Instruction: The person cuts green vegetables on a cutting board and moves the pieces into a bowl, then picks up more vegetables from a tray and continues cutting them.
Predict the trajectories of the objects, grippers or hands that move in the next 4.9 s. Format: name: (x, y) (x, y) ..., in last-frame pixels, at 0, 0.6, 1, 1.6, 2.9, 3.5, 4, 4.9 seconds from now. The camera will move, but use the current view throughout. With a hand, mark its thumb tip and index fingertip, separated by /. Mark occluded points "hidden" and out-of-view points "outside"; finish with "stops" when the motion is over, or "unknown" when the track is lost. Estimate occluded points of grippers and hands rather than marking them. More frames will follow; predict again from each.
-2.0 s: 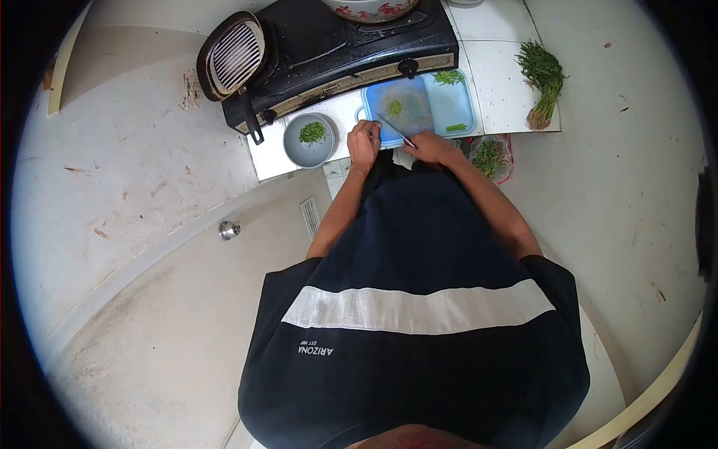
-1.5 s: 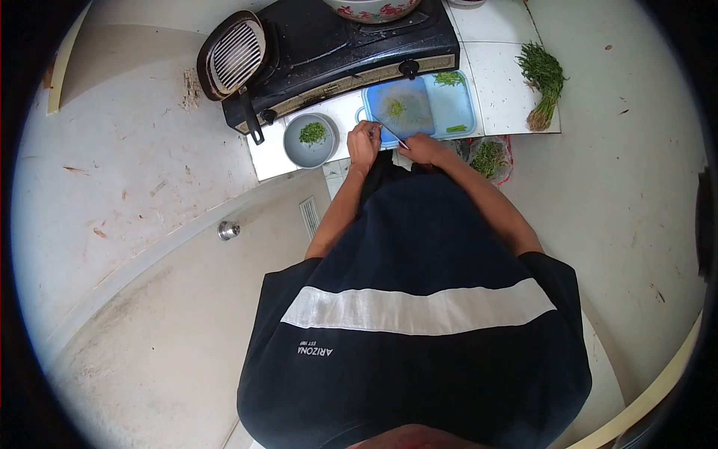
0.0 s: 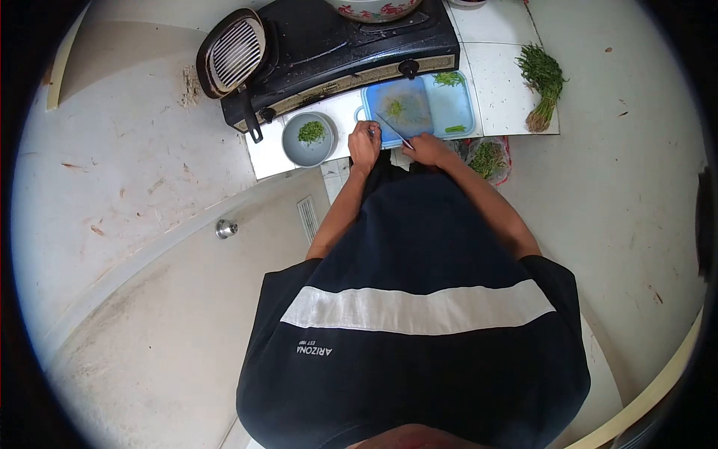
small kitchen knife with dark red handle: (399, 136) (396, 137) (405, 126) (411, 124) (406, 126) (401, 115) (407, 112) (446, 144)
left hand: (378, 127)/(376, 126) (376, 126)/(375, 126) (374, 126)/(374, 122) (384, 121)/(389, 105) (370, 115)/(373, 98) (367, 113)/(369, 97) (374, 116)/(380, 98) (393, 118)/(402, 104)
right hand: (403, 151)/(411, 150) (398, 151)/(406, 150) (409, 140)/(420, 138) (415, 141)/(427, 132) (421, 140)/(427, 131) (416, 122)/(419, 114) (417, 122)/(420, 111) (441, 162)/(448, 162)

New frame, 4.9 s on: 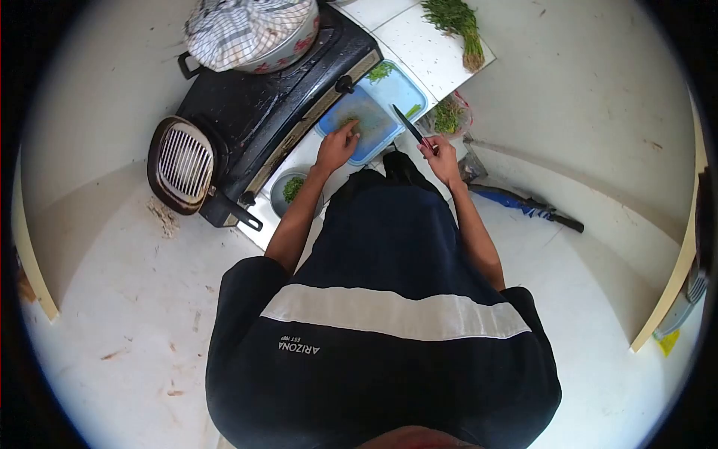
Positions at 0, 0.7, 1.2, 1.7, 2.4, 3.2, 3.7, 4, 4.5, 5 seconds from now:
small kitchen knife with dark red handle: (414, 130) (431, 139) (432, 130) (428, 127) (402, 141) (385, 141) (381, 144) (380, 143) (372, 141) (371, 142)
small bunch of green vegetable stalks: (412, 111) (414, 111) (412, 108) (398, 105) (366, 140) (348, 136) stops
left hand: (358, 136)/(358, 120) (407, 112)/(411, 106) (406, 111)/(409, 105) (398, 105)/(399, 103) (365, 143)/(365, 137) (353, 146)/(349, 137) stops
right hand: (420, 148)/(425, 144) (432, 142)/(437, 137) (433, 134)/(435, 126) (435, 133)/(434, 124) (413, 143)/(404, 134) (399, 150)/(403, 143) (392, 155)/(395, 144) (390, 151)/(396, 142) (381, 150)/(390, 143) (380, 151)/(389, 144)

